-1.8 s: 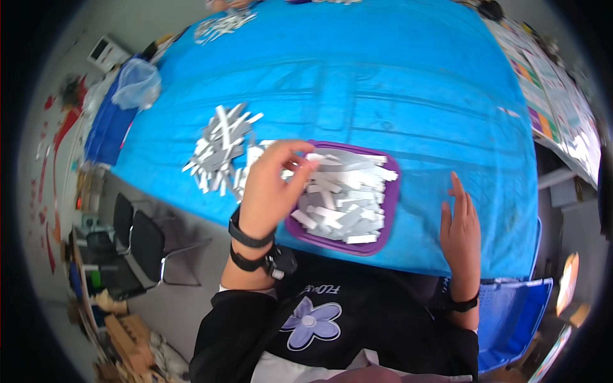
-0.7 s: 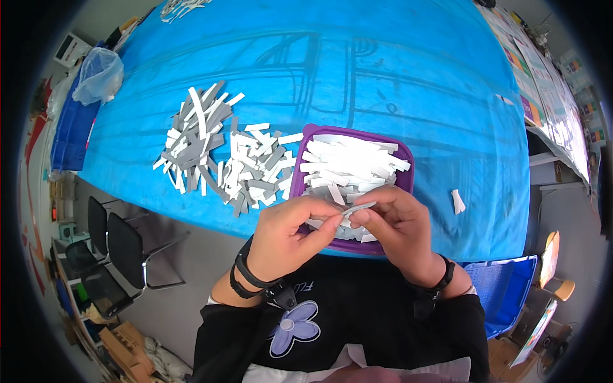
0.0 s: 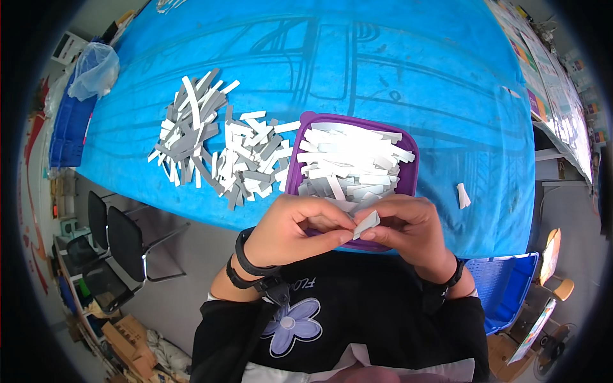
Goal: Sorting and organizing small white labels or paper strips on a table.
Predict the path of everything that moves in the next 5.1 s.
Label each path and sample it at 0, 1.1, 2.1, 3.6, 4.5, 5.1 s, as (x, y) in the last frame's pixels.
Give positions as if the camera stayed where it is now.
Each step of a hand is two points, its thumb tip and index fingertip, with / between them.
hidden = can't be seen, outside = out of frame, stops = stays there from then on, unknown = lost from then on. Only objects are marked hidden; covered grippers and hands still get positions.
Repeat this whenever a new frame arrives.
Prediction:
white paper strip: hidden hidden hidden hidden (262, 136) (352, 213)
left hand: (342, 235)/(350, 225) (333, 213)/(336, 202) (262, 162)/(260, 147) (354, 223)/(360, 210) (258, 150)/(256, 140) (349, 221)/(357, 200)
right hand: (360, 235)/(355, 215) (367, 229)/(368, 208) (395, 234)/(401, 185) (373, 219)/(374, 208) (392, 224)/(399, 187) (365, 223)/(366, 207)

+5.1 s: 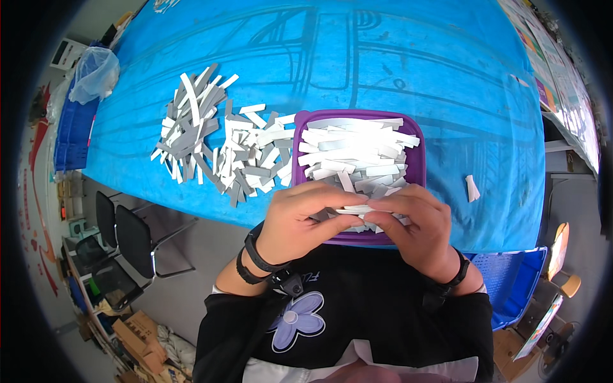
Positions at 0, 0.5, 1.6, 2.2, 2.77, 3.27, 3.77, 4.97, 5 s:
white paper strip: (354, 208) (348, 186) (432, 175) stops
white and grey paper strip: hidden (366, 209) (386, 218) (369, 215) (385, 204) hidden hidden hidden hidden
small stack of paper strips: hidden hidden hidden hidden hidden hidden (267, 158) (345, 200) (346, 200)
left hand: (352, 216)/(360, 194) (353, 203)/(363, 190) (384, 240)/(407, 213) (337, 207)/(339, 195) (329, 199)/(342, 187) (274, 176)/(272, 156) (258, 162)/(257, 156) (321, 208)/(326, 207) (322, 211)/(327, 212)
right hand: (369, 217)/(369, 201) (379, 215)/(380, 199) (391, 228)/(405, 219) (383, 219)/(388, 213) (389, 224)/(387, 210) (380, 233)/(392, 212) (397, 207)/(408, 166) (375, 209)/(377, 195) (375, 210)/(377, 196)

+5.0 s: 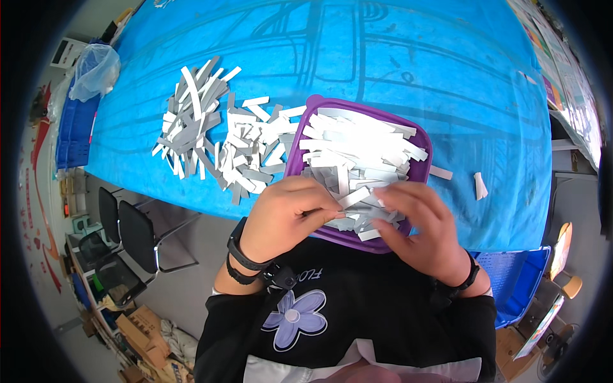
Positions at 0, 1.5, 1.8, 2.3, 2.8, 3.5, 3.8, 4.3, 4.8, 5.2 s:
small stack of paper strips: (353, 198) (343, 215) (344, 211) (328, 209) (355, 213) (336, 206) (328, 216) hidden hidden hidden
white paper strip: hidden hidden hidden hidden hidden hidden hidden hidden (247, 122) (350, 204)
left hand: (329, 208)/(334, 210) (344, 217)/(347, 208) (350, 218)/(357, 200) (336, 214)/(334, 202) (345, 226)/(352, 214) (330, 208)/(339, 196) (340, 217)/(341, 209) (274, 150)/(278, 129) (241, 132)/(240, 126) (338, 207)/(345, 188)
right hand: (383, 209)/(387, 195) (366, 220)/(363, 200) (378, 222)/(375, 209) (375, 221)/(390, 200) (382, 224)/(374, 210) (381, 229)/(380, 210) (366, 236)/(366, 204) (405, 210)/(407, 189) (414, 188)/(418, 161) (365, 225)/(368, 196)

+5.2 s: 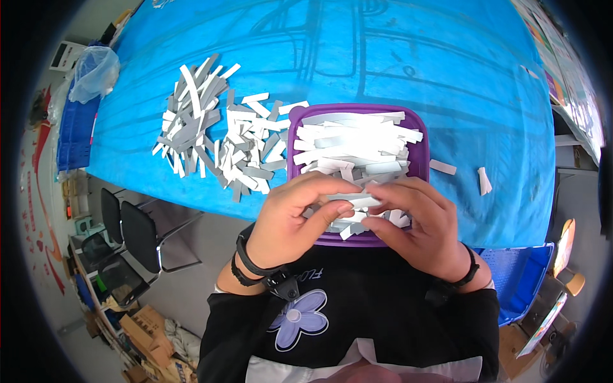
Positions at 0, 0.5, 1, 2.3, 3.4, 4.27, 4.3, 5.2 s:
white paper strip: (351, 200) (359, 213) (371, 241) (445, 182) stops
white paper strip: hidden hidden hidden hidden hidden (291, 197) (301, 201) (453, 176)
left hand: (339, 204)/(346, 184) (358, 221)/(366, 208) (354, 232)/(369, 219) (355, 237)/(361, 230) (355, 222)/(354, 190) (284, 193)/(282, 182) (300, 203)/(299, 191) (337, 211)/(346, 201)
right hand: (367, 221)/(369, 191) (379, 217)/(376, 208) (391, 240)/(392, 230) (375, 240)/(367, 227) (408, 213)/(408, 198) (372, 231)/(368, 203) (365, 231)/(362, 201) (441, 184)/(445, 164)

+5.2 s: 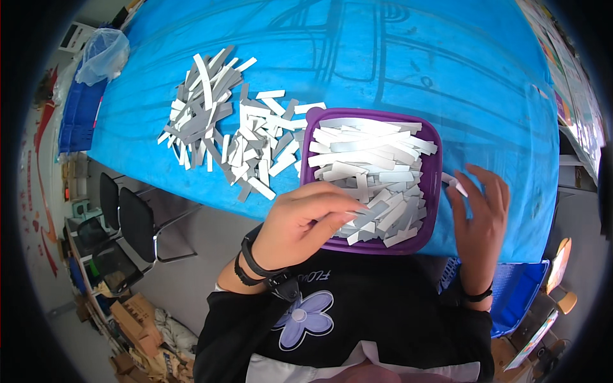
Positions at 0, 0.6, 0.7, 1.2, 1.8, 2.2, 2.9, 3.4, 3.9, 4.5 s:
bent stack of paper strips: hidden hidden hidden (212, 139) (348, 216) (333, 216) (355, 237) (335, 216) (331, 214) (342, 215)
left hand: (346, 216)/(356, 206) (303, 192)/(304, 160) (258, 166)/(252, 138) (215, 145)/(213, 133) (337, 216)/(342, 204) (324, 215)/(328, 204) (347, 230)/(355, 226) (326, 216)/(328, 203) (323, 215)/(323, 202) (332, 216)/(334, 204)
right hand: (449, 195)/(455, 176) (405, 226)/(413, 214) (405, 226)/(413, 208) (421, 221)/(419, 205) (367, 223)/(366, 205) (470, 203)/(479, 188) (394, 234)/(403, 227) (380, 238)/(408, 242) (401, 222)/(413, 218) (381, 244)/(395, 200)

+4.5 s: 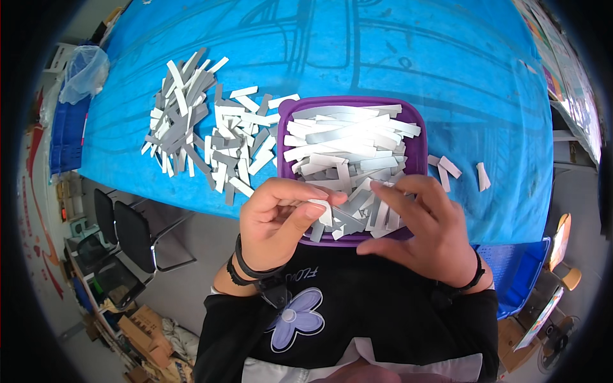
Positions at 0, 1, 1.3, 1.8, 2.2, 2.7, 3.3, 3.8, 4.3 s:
bent stack of paper strips: (323, 210) (342, 224) (319, 204) (330, 225) (316, 228) (307, 224) (321, 212) (351, 213) (344, 224)
grey paper strip: hidden hidden (358, 226) (365, 220) (354, 225) (341, 224) hidden hidden hidden
left hand: (313, 211)/(313, 198) (338, 222)/(334, 209) (320, 205)/(321, 192) (362, 235)/(375, 198) (355, 228)/(363, 212) (348, 233)/(347, 213) (239, 212)/(340, 148) (332, 211)/(346, 147) (353, 237)/(367, 208)
right hand: (369, 236)/(379, 189) (371, 227)/(373, 216) (370, 226)/(376, 213) (371, 226)/(375, 218) (364, 225)/(366, 214) (396, 213)/(392, 202) (347, 246)/(343, 203) (375, 207)/(381, 191) (371, 224)/(370, 213)

